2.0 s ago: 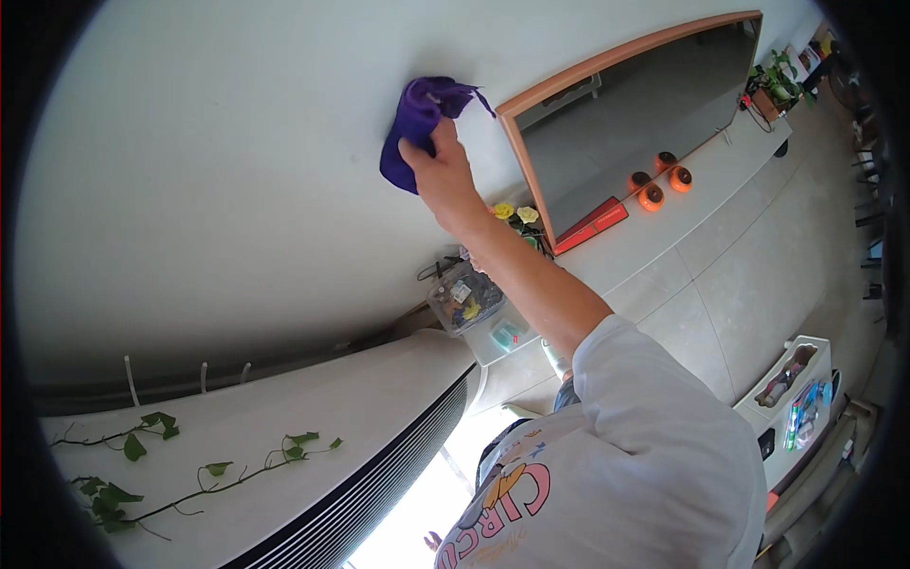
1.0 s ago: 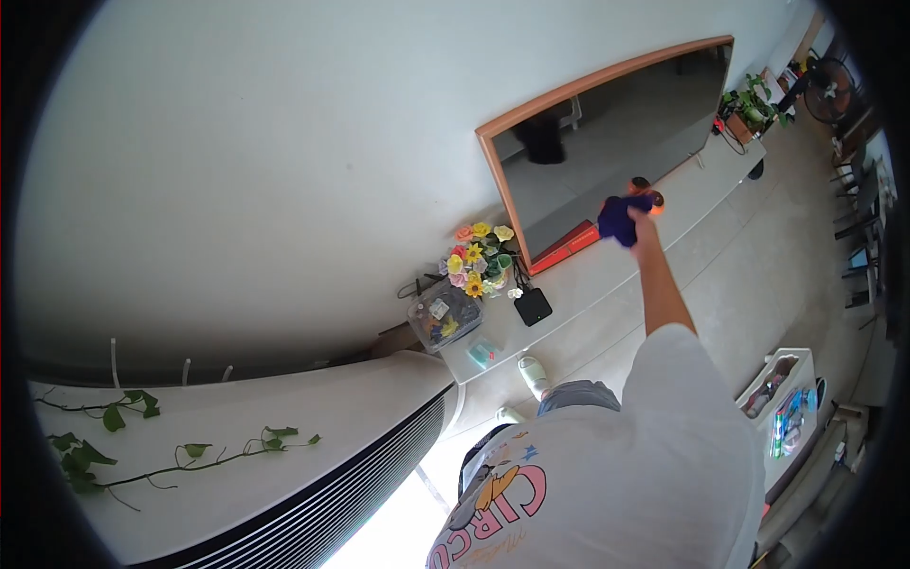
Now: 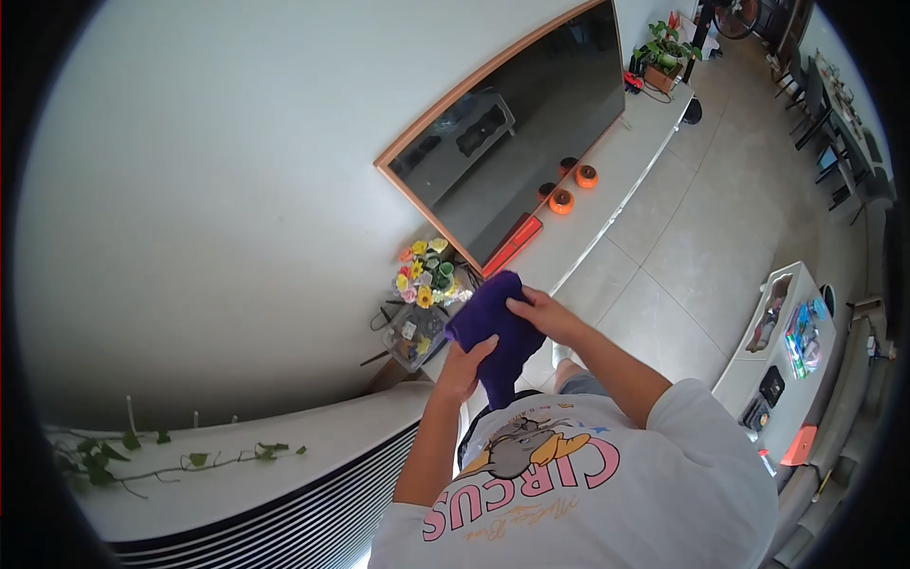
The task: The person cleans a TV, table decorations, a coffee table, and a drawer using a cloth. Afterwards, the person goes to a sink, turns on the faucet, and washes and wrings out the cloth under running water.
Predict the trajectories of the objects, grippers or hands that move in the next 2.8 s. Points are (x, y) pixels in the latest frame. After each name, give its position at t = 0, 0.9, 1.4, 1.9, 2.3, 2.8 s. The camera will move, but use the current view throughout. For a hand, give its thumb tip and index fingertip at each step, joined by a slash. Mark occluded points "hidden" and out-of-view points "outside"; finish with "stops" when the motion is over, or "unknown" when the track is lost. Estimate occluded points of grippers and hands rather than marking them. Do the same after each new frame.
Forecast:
purple cloth: (496, 329) (449, 137) (470, 183) (516, 227) (488, 112) (540, 199)
left hand: (488, 335)/(488, 318) (336, 50)/(343, 18) (321, 54)/(326, 24) (336, 56)/(335, 20) (339, 54)/(340, 18) (346, 53)/(348, 19)
right hand: (512, 300)/(502, 294) (447, 156)/(457, 137) (451, 194)/(462, 183) (516, 216)/(520, 219) (473, 125)/(488, 105) (545, 185)/(542, 189)

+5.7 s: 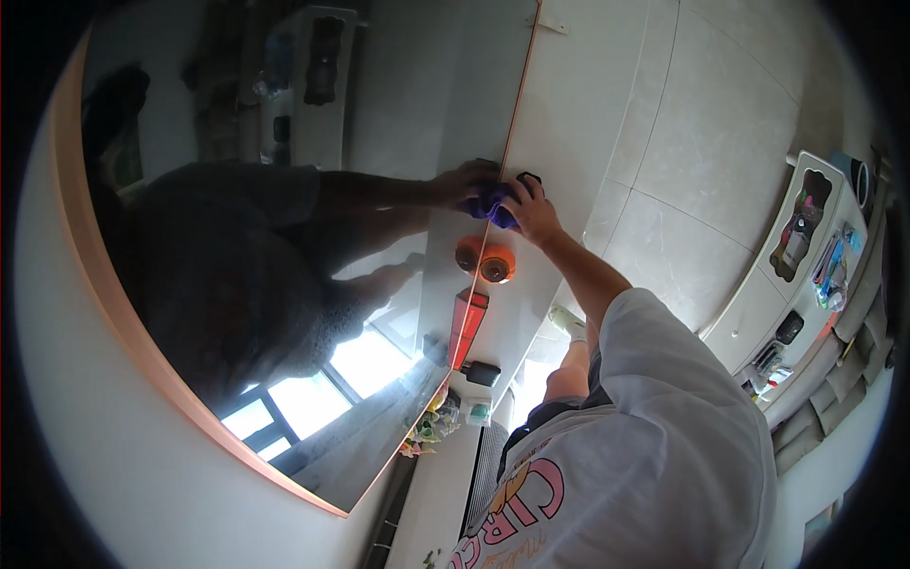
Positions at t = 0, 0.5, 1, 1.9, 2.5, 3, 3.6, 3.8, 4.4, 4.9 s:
purple cloth: hidden hidden (589, 219) (572, 220) (577, 380) outside outside outside outside outside
orange persimmon-shaped jar: (516, 218) (516, 218) (516, 218) (525, 281) (533, 358) outside outside outside outside outside

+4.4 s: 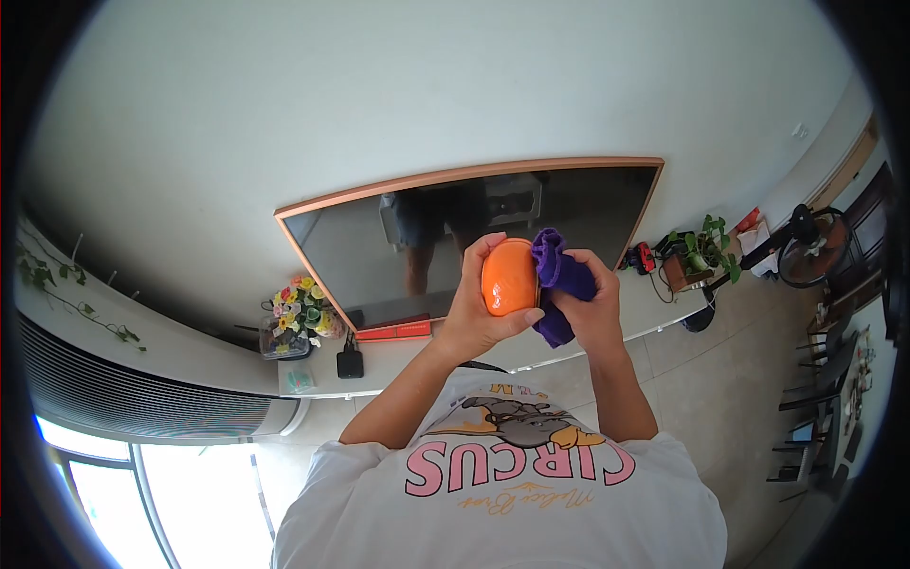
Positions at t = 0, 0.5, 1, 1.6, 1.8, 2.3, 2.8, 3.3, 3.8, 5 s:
purple cloth: (557, 283) (587, 258) (540, 247) (545, 290) (556, 303) (557, 310) (562, 331) (561, 338) (563, 334) (543, 378)
orange persimmon-shaped jar: (512, 277) (499, 265) (520, 276) (496, 268) (500, 273) (523, 299) (531, 321) (533, 328) (532, 331) (530, 358)
left hand: (540, 315)/(503, 237) (479, 246)/(510, 239) (548, 288)/(511, 243) (476, 236)/(505, 249) (479, 236)/(511, 257) (530, 268)/(526, 281) (542, 298)/(534, 301) (544, 312)/(541, 305) (540, 335)/(538, 300) (521, 344)/(517, 354)
right hand: (552, 288)/(558, 261) (589, 265)/(582, 236) (539, 241)/(530, 231) (548, 284)/(542, 260) (548, 297)/(548, 287) (539, 320)/(543, 277) (543, 348)/(556, 306) (541, 360)/(560, 315) (538, 362)/(560, 317) (526, 366)/(538, 335)

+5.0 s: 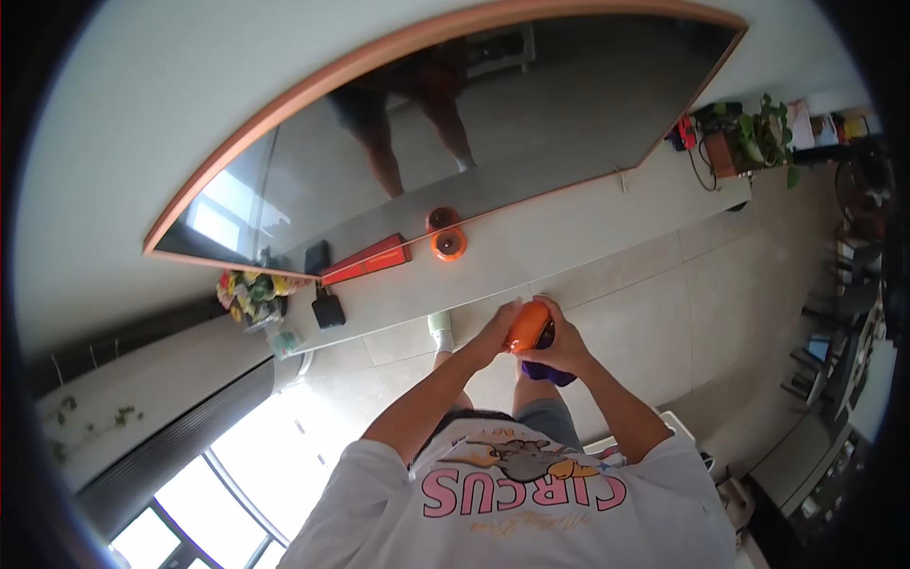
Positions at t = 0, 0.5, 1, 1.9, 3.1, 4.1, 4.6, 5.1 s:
purple cloth: (547, 371) (583, 242) (560, 253) (451, 297) (484, 449) (562, 445) (551, 503) (514, 472)
orange persimmon-shaped jar: (532, 326) (578, 212) stops
orange persimmon-shaped jar: (448, 243) (448, 243) (451, 252) (397, 314) (440, 468) (500, 511) (466, 508) (461, 430)
left hand: (517, 307)/(515, 304) (448, 254)/(430, 260) (458, 250)/(444, 250) (396, 315)/(396, 299) (426, 477)/(453, 424) (515, 552)/(492, 497) outside/(445, 477) (485, 498)/(434, 402)
right hand: (523, 353)/(541, 296) (568, 225)/(591, 199) (567, 233)/(581, 233) (451, 315)/(447, 293) (511, 455)/(474, 416) (545, 437)/(477, 416) (583, 491)/(507, 451) (488, 471)/(466, 394)

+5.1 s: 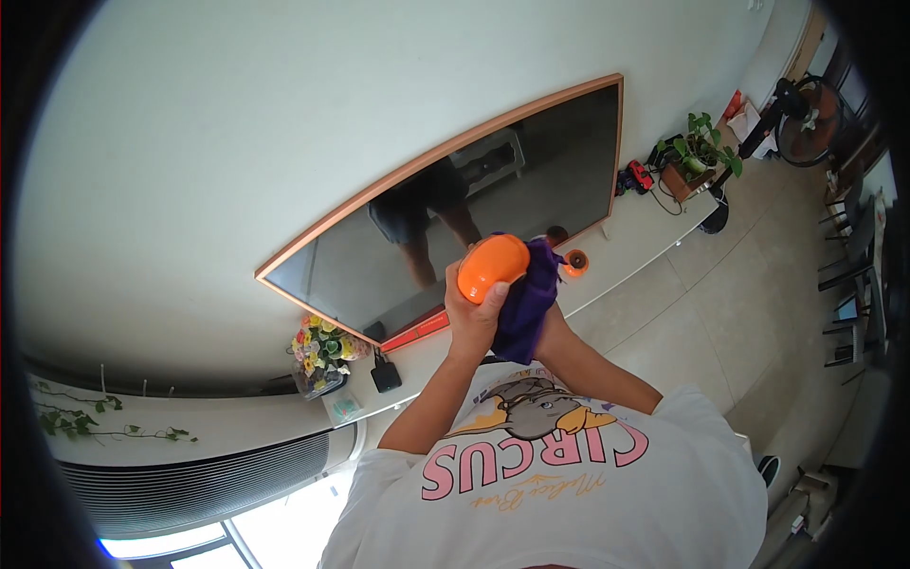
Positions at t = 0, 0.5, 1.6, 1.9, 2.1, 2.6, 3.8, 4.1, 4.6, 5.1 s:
purple cloth: (528, 299) (528, 285) (602, 355) (602, 357) (610, 352) (620, 325) (603, 238) (605, 236) (612, 238) (596, 271)
orange persimmon-shaped jar: (574, 263) (574, 263) (574, 263) (574, 263) (574, 263) (575, 265) (551, 281) stops
orange persimmon-shaped jar: (493, 267) (495, 282) (496, 309) stops
left hand: (509, 283)/(480, 255) (505, 287)/(496, 272) (512, 311)/(492, 288) (507, 312)/(483, 293) (531, 306)/(508, 283) (580, 274)/(576, 247) (529, 292)/(516, 269) (531, 291)/(517, 267) (526, 293)/(512, 270) (530, 359)/(510, 344)
right hand: (508, 276)/(493, 258) (524, 301)/(526, 273) (608, 347)/(607, 348) (609, 350)/(608, 350) (616, 346)/(615, 346) (624, 324)/(625, 322) (597, 246)/(594, 234) (607, 240)/(610, 227) (613, 239)/(615, 225) (596, 288)/(591, 269)

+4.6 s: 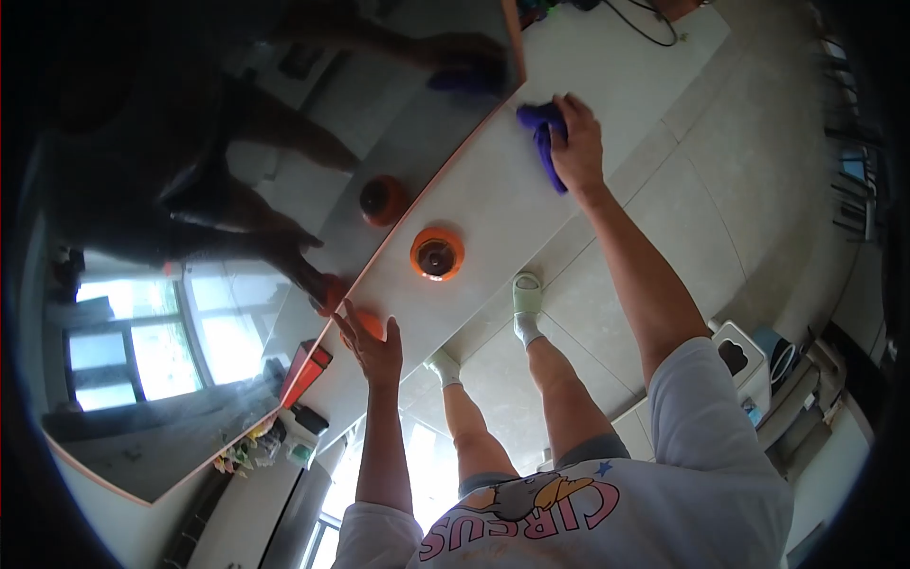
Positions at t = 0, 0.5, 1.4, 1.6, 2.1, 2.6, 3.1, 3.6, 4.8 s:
purple cloth: (545, 135) (523, 214) (315, 402) (319, 381) (302, 421) (330, 437) (313, 416) (303, 439) (334, 418)
left hand: (392, 323)/(346, 301) (446, 412)/(409, 394) (390, 496)/(382, 491) (400, 497)/(394, 493) (410, 495)/(406, 490) (414, 494)/(412, 489) (422, 494)/(421, 489) (335, 477)/(324, 480) (297, 439)/(298, 454)
right hand: (548, 135)/(546, 102) (531, 247)/(512, 217) (316, 401)/(303, 391) (312, 380)/(307, 368) (304, 416)/(287, 416) (330, 431)/(314, 430) (327, 421)/(321, 422) (320, 445)/(306, 443) (346, 424)/(339, 422)

